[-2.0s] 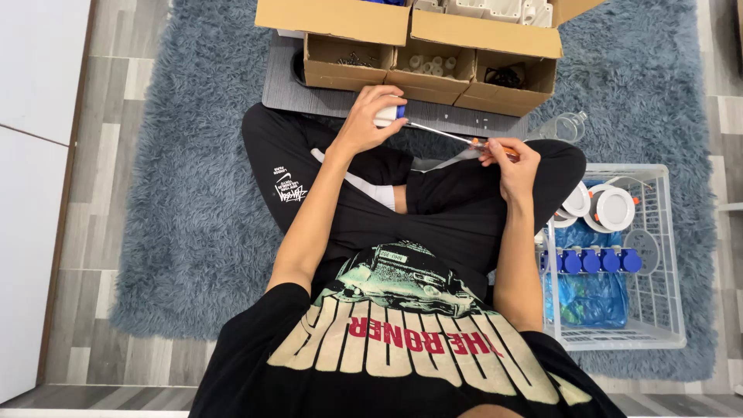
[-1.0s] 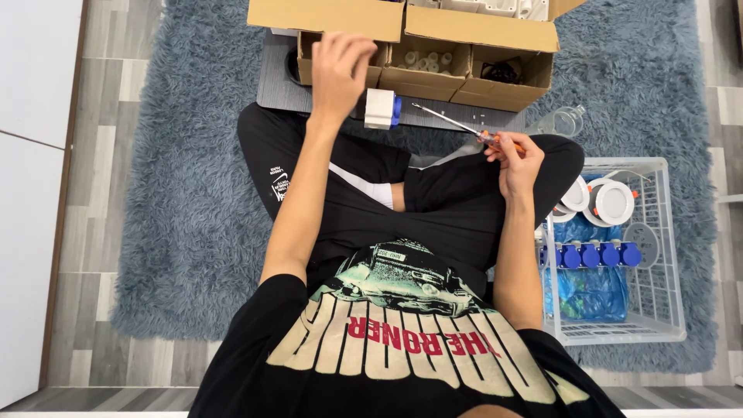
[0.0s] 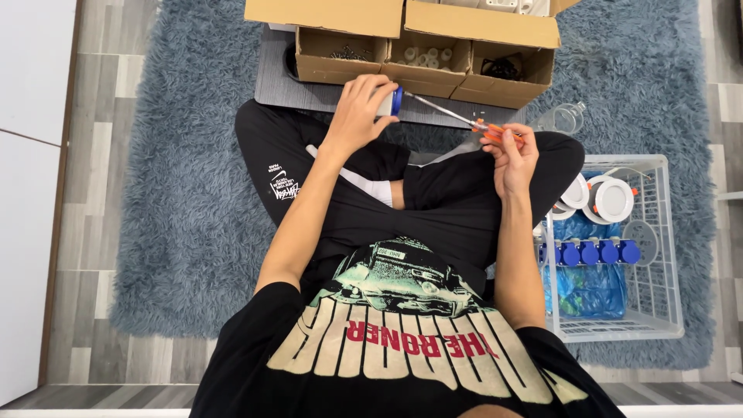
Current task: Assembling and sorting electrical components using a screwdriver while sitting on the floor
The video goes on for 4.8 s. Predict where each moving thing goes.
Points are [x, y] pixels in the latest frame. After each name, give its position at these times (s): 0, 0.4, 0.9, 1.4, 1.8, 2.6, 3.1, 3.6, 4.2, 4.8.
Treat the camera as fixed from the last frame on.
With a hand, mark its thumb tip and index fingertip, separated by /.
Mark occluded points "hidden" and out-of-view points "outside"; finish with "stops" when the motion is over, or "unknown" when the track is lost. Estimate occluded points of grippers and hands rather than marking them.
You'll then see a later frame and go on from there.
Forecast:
orange-handled screwdriver: [467, 121] [465, 130] [464, 129] [461, 129] [461, 129] [458, 127] [456, 132] [462, 130] [471, 120] [471, 113]
left hand: [396, 119]/[395, 85] [395, 125]/[396, 103] [395, 116]/[395, 107] [395, 117]/[395, 108] [396, 118]/[397, 111] [389, 119]/[392, 114] [393, 117]/[393, 112] [398, 113]/[399, 106] [378, 65]/[377, 64] [401, 117]/[393, 86]
right hand: [506, 132]/[508, 126] [506, 132]/[506, 130] [503, 132]/[503, 130] [499, 133]/[501, 128] [490, 128]/[487, 132] [483, 135]/[487, 122] [492, 130]/[487, 129] [501, 130]/[499, 130] [515, 128]/[512, 129] [508, 132]/[507, 124]

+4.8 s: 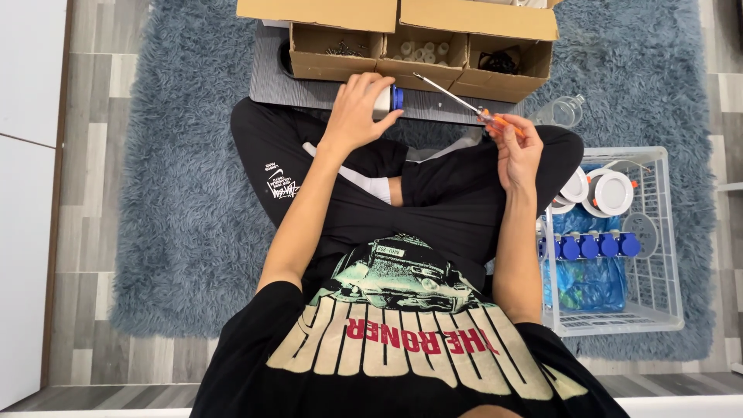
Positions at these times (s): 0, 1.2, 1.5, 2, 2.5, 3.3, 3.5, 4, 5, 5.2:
orange-handled screwdriver: [470, 107] [460, 126] [461, 125] [462, 124] [463, 124] [463, 132] [434, 170] [377, 235] stops
white socket housing: [381, 101] [380, 112] [379, 109] [381, 107] [379, 107] [373, 101] [373, 101] [379, 107] [384, 114] [384, 117]
left hand: [399, 111]/[390, 80] [396, 120]/[392, 106] [390, 118]/[391, 107] [392, 116]/[390, 110] [392, 114]/[390, 109] [381, 79]/[378, 76] [349, 47]/[347, 44] [397, 119]/[399, 96] [383, 119]/[398, 99] [386, 125]/[396, 102]
right hand: [508, 126]/[507, 117] [507, 127]/[505, 127] [506, 125]/[505, 125] [507, 124]/[506, 124] [508, 124]/[505, 124] [509, 130]/[506, 129] [471, 154]/[468, 153] [402, 238]/[404, 233] [386, 330]/[384, 325] [395, 295]/[392, 286]

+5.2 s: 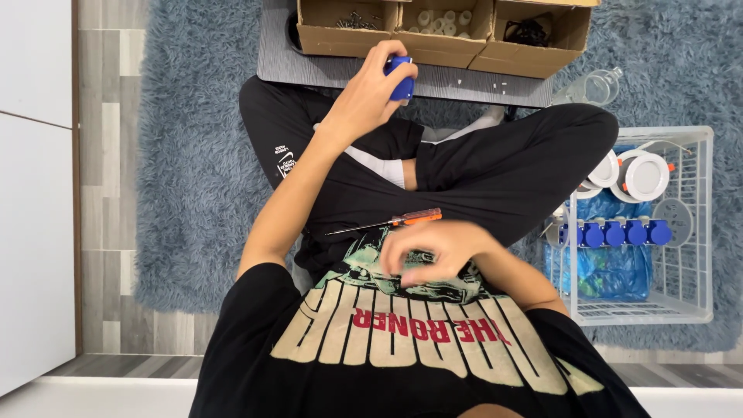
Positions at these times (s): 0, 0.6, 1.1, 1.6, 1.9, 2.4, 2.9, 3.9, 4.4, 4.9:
orange-handled screwdriver: [389, 223] [389, 223] [389, 223] [389, 223] [389, 223] [389, 223] [385, 222] [452, 169] [444, 169] [442, 168]
white socket housing: [398, 93] [397, 78] stops
blue socket with flip lid: [401, 79] [402, 141] [398, 144] [409, 150] [375, 128] [373, 122] [365, 120] [351, 120] [361, 126] [356, 128]
thin black gasket: hidden [416, 140] [434, 131] [430, 137] [536, 85] hidden hidden hidden hidden hidden
left hand: [402, 100]/[411, 76] [417, 160]/[409, 134] [416, 160]/[403, 134] [424, 168]/[410, 144] [390, 148]/[368, 121] [381, 140]/[368, 105] [347, 120]/[365, 95] [343, 107]/[358, 102] [378, 112]/[382, 113] [380, 114]/[377, 118]
right hand: [405, 282]/[402, 273] [424, 134]/[416, 119] [455, 119]/[446, 123] [438, 125]/[432, 127] [541, 72]/[538, 62] [522, 81]/[523, 73] [422, 222]/[429, 210] [471, 187]/[471, 173] [454, 179]/[455, 168] [452, 179]/[454, 169]

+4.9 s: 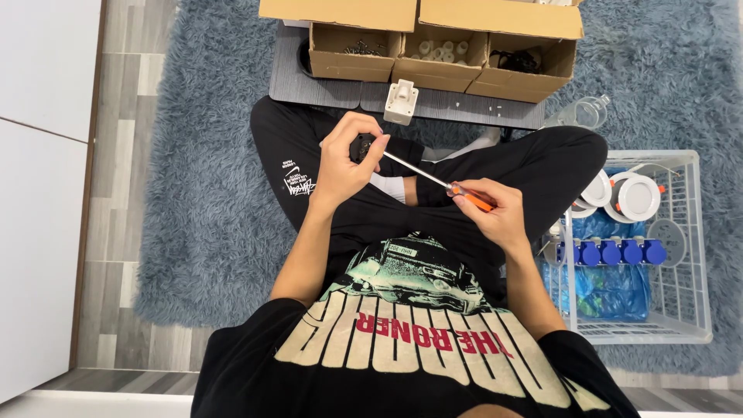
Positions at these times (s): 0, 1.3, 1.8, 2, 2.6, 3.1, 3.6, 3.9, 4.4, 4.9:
orange-handled screwdriver: [443, 185] [417, 190] [417, 190] [415, 194] [414, 194] [416, 195] [413, 201] [409, 202] stops
left hand: [385, 135]/[383, 139] [376, 137]/[372, 151] [375, 133]/[372, 150] [375, 134]/[372, 150] [373, 131]/[371, 149] [376, 129]/[372, 143] [380, 137]/[372, 154] [376, 135]/[370, 153] [375, 135]/[369, 155] [374, 129]/[369, 148]
right hand: [453, 198]/[455, 188] [431, 210]/[428, 199] [429, 208]/[429, 195] [432, 207]/[421, 204] [422, 212]/[423, 198] [427, 214]/[425, 204] [430, 213]/[419, 217] [423, 214]/[412, 216] [422, 214]/[413, 213] [421, 212]/[413, 205]

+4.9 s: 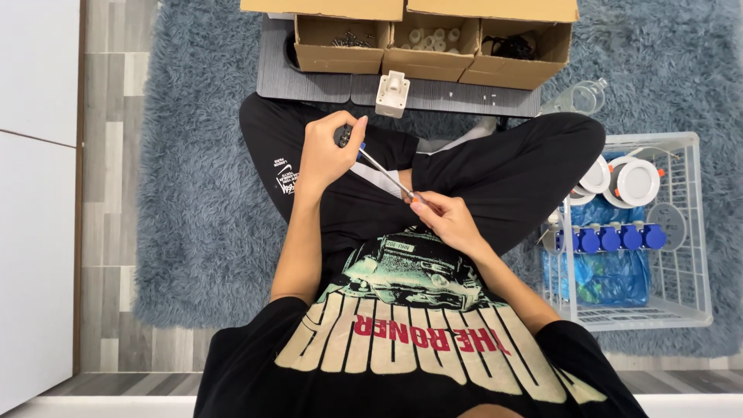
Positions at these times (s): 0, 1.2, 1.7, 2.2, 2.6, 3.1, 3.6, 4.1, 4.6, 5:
orange-handled screwdriver: [403, 188] [402, 193] [402, 195] [408, 200] [400, 223] [421, 209] stops
blue socket with flip lid: [347, 138] [353, 135] [355, 139] [350, 139] [368, 150] [391, 154] [403, 142] [367, 110] [175, 105] [121, 122]
left hand: [364, 120]/[360, 140] [370, 121]/[364, 140] [371, 128]/[365, 147] [368, 130]/[361, 138] [393, 171]/[384, 138] [414, 172]/[408, 142] [425, 163]/[422, 132] [386, 116]/[382, 95] [183, 104]/[168, 84] [129, 117]/[113, 102]
right hand: [416, 203]/[408, 197] [416, 203]/[406, 207] [421, 204]/[408, 215] [422, 215]/[414, 212] [418, 236]/[415, 226] [386, 323]/[375, 314] [398, 305]/[394, 305] [453, 148]/[450, 146] [655, 145]/[657, 159] [663, 162]/[664, 177]

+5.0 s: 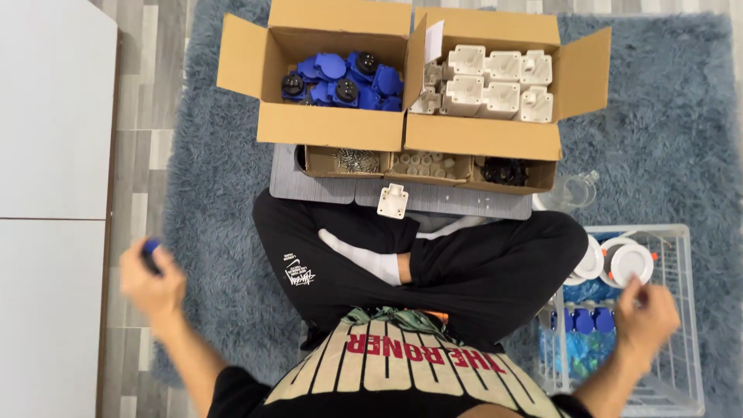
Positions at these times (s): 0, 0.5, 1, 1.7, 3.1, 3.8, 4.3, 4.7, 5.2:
blue socket with flip lid: [152, 255] [362, 215] [396, 235] [451, 261] [407, 296] [401, 297] [402, 307] [399, 298] [405, 280]
left hand: [159, 250]/[146, 238] [349, 200]/[380, 200] [391, 212]/[415, 228] [446, 235]/[455, 268] [399, 269]/[423, 292] [395, 261]/[416, 278] [393, 280]/[412, 311] [390, 266]/[419, 278] [403, 282]/[407, 258]
right hand: [639, 279]/[639, 294] [392, 239]/[406, 218] [386, 248]/[400, 216] [494, 268]/[466, 239] [424, 294]/[424, 274] [389, 316]/[406, 289] [439, 287]/[419, 297] [390, 308]/[403, 286] [401, 301]/[413, 274]

